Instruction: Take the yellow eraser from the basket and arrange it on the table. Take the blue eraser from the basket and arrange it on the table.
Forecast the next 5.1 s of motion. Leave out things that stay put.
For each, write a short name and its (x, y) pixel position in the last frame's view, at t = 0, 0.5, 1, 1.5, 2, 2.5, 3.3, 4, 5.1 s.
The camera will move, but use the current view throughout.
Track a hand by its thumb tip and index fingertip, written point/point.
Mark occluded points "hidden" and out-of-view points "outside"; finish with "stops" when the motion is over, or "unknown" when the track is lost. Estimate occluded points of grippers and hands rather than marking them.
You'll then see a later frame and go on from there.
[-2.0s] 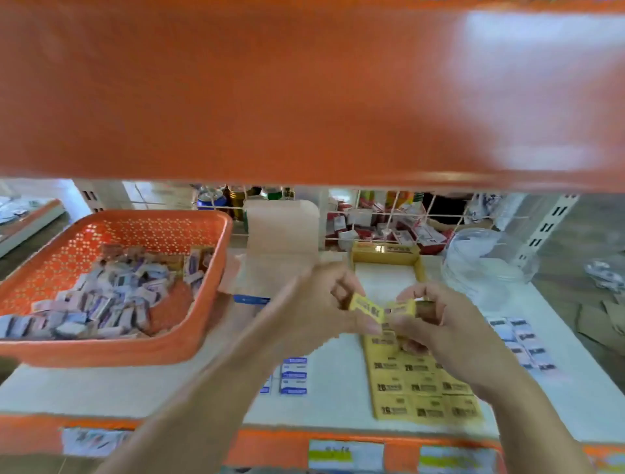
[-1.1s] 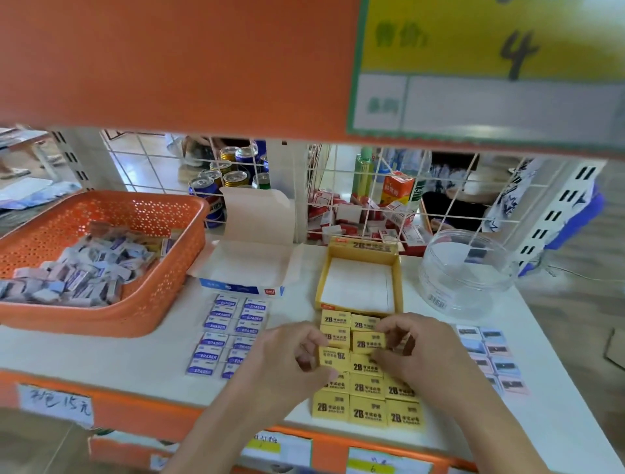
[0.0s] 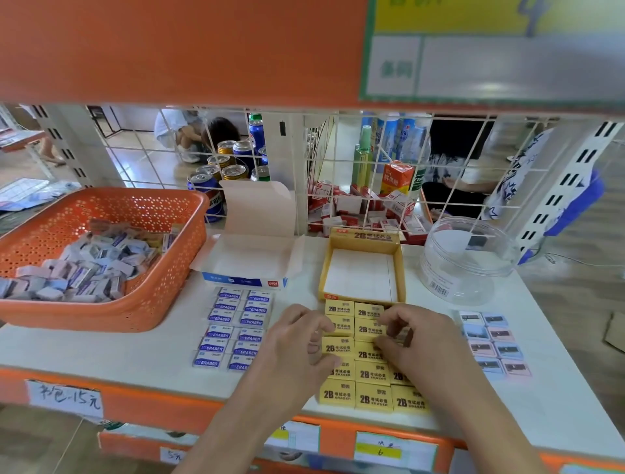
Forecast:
yellow 2B eraser: (337, 346) (338, 343) (319, 333) stops
blue and white eraser: hidden hidden hidden hidden hidden hidden (204, 278) (200, 335) (210, 327)
blue and white eraser: hidden hidden hidden hidden hidden (121, 203) (250, 292) (241, 331) (244, 330)
left hand: (342, 352)/(336, 331) (340, 347)/(336, 320) (284, 306)/(278, 274) (76, 270)/(84, 257) (112, 281)/(90, 277) (120, 289)/(137, 266) (212, 305)/(208, 260) (222, 348)/(210, 334) (223, 335)/(205, 317)
right hand: (372, 336)/(373, 326) (371, 337)/(365, 312) (310, 297)/(309, 275) (123, 241)/(125, 235) (140, 253)/(141, 251) (128, 213)/(127, 217) (240, 308)/(250, 294) (243, 345)/(241, 338) (243, 335)/(244, 327)

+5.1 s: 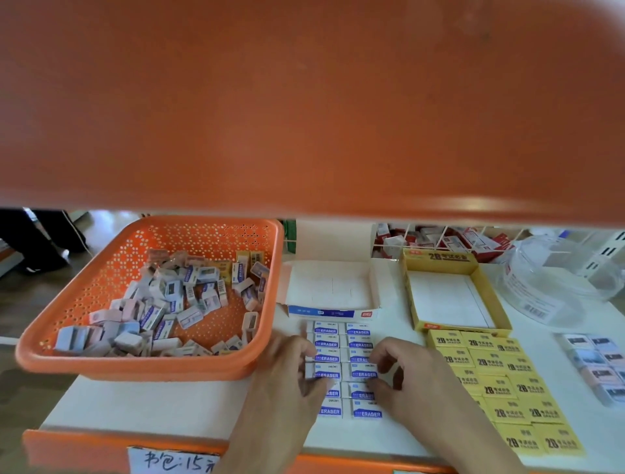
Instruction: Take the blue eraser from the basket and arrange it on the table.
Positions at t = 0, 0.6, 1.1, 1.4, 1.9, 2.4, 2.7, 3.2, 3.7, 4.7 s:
blue and white eraser: hidden hidden hidden hidden hidden (260, 283) (337, 309) (327, 382) (332, 397) (328, 392)
blue and white eraser: hidden hidden hidden hidden (211, 260) (290, 272) (364, 295) (375, 381) (376, 398) (360, 393)
left hand: (334, 377)/(321, 360) (282, 306)/(279, 276) (165, 331)/(170, 315) (175, 322)/(169, 308) (185, 292)/(189, 295) (264, 266)/(271, 269) (344, 323)/(354, 309) (333, 392)/(328, 373) (336, 402)/(332, 383) (326, 393)/(319, 375)
right hand: (361, 377)/(366, 369) (311, 315)/(306, 292) (233, 285)/(229, 286) (244, 292)/(232, 291) (210, 262)/(211, 256) (299, 268)/(300, 263) (367, 296)/(362, 302) (374, 375)/(381, 375) (374, 393)/(378, 394) (358, 393)/(359, 385)

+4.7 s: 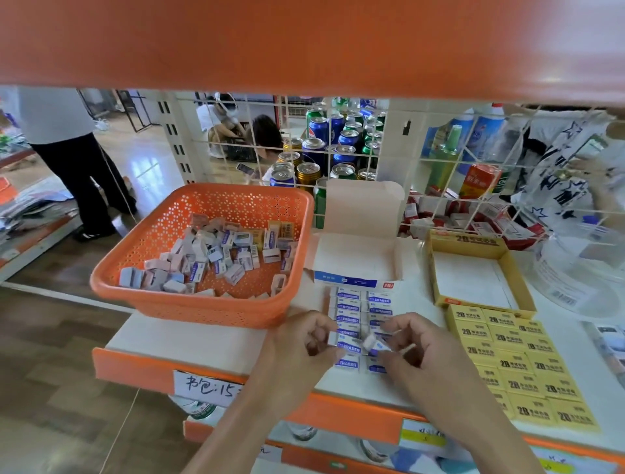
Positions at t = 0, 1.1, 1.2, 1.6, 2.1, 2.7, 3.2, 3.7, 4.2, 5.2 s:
blue and white eraser: hidden hidden hidden hidden hidden hidden hidden hidden (273, 224) (344, 361)
blue and white eraser: hidden hidden hidden hidden hidden hidden hidden hidden (313, 216) (385, 365)
left hand: (345, 347)/(339, 330) (343, 343)/(339, 330) (343, 342)/(338, 331) (342, 342)/(337, 328) (352, 326)/(351, 305) (181, 257)/(196, 252) (205, 265)/(206, 257) (208, 262)/(214, 251) (271, 239)/(272, 218) (343, 370)/(345, 350)
right hand: (375, 347)/(377, 340) (375, 360)/(373, 346) (375, 359)/(374, 347) (376, 359)/(385, 345) (370, 324)/(381, 307) (225, 249)/(226, 250) (222, 272)/(225, 262) (227, 263)/(231, 247) (311, 230)/(313, 225) (382, 380)/(393, 365)

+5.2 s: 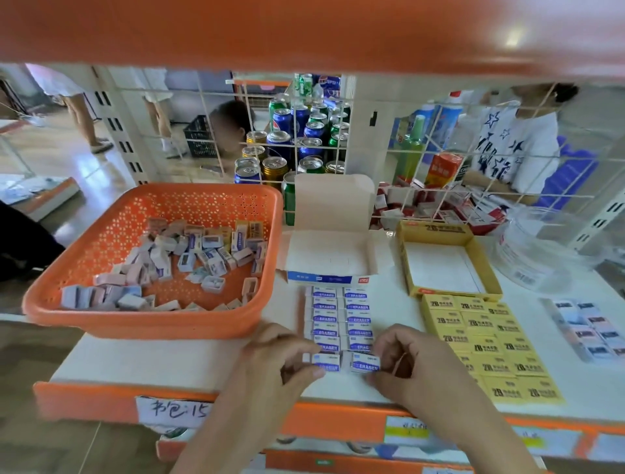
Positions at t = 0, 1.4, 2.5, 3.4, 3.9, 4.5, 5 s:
blue and white eraser: hidden hidden hidden hidden (327, 266) (330, 289) (321, 288)
blue and white eraser: hidden hidden hidden (292, 246) (367, 280) (365, 290) (354, 289)
left hand: (323, 374)/(324, 353) (336, 345)/(317, 330) (191, 261)/(209, 248) (203, 255)/(197, 247) (339, 265)/(341, 253) (323, 291)/(325, 282) (317, 287)/(324, 275)
right hand: (364, 380)/(374, 364) (354, 357)/(379, 345) (241, 251)/(239, 245) (296, 231)/(283, 230) (362, 285)/(359, 277) (369, 285)/(363, 284) (357, 279)/(346, 281)

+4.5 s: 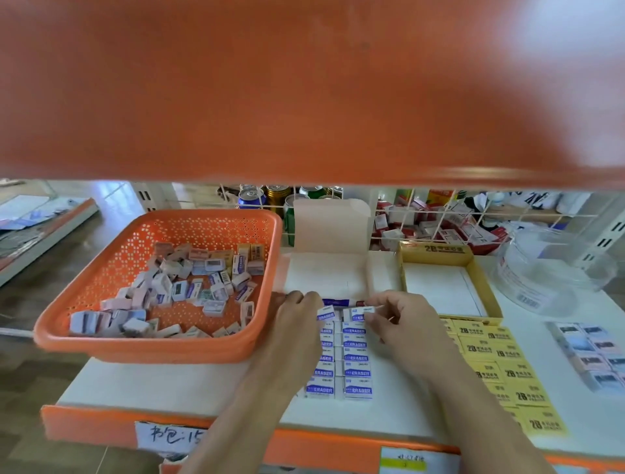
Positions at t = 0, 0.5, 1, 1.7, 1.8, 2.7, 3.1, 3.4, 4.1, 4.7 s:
blue and white eraser: hidden hidden hidden hidden hidden hidden hidden hidden (226, 285) (329, 294)
blue and white eraser: hidden hidden hidden hidden hidden hidden hidden (217, 261) (338, 289) (355, 299)
left hand: (320, 314)/(322, 306) (315, 311)/(322, 298) (319, 311)/(330, 299) (317, 306)/(326, 298) (322, 306)/(324, 294) (176, 292)/(197, 277) (187, 299)/(197, 290) (187, 299)/(190, 293) (230, 287)/(242, 275) (346, 304)/(344, 274)
right hand: (365, 309)/(359, 308) (352, 303)/(343, 305) (355, 303)/(346, 300) (351, 305)/(344, 301) (354, 304)/(346, 304) (230, 272)/(226, 271) (238, 294)/(234, 287) (217, 270)/(209, 251) (321, 288)/(320, 277) (358, 301)/(344, 287)

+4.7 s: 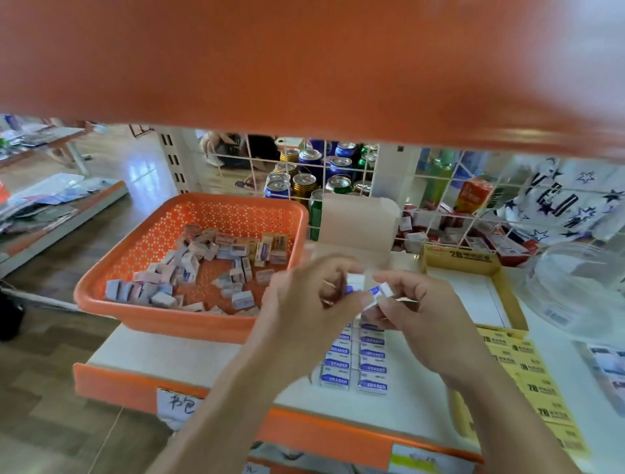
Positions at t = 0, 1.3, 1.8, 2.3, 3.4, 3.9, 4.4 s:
blue and white eraser: (354, 284) (332, 311) (335, 319) (336, 317) (340, 317) hidden hidden
blue and white eraser: (378, 294) (376, 322) (377, 323) (375, 320) (372, 320) hidden hidden
left hand: (371, 295)/(371, 266) (347, 313)/(333, 300) (348, 319)/(336, 320) (335, 318)/(333, 284) (341, 315)/(338, 285) (255, 260)/(257, 226) (192, 259)/(207, 256)
right hand: (380, 296)/(368, 281) (376, 319)/(379, 326) (374, 332)/(376, 323) (383, 324)/(369, 298) (374, 317)/(363, 296) (301, 275)/(295, 239) (249, 254)/(246, 257)

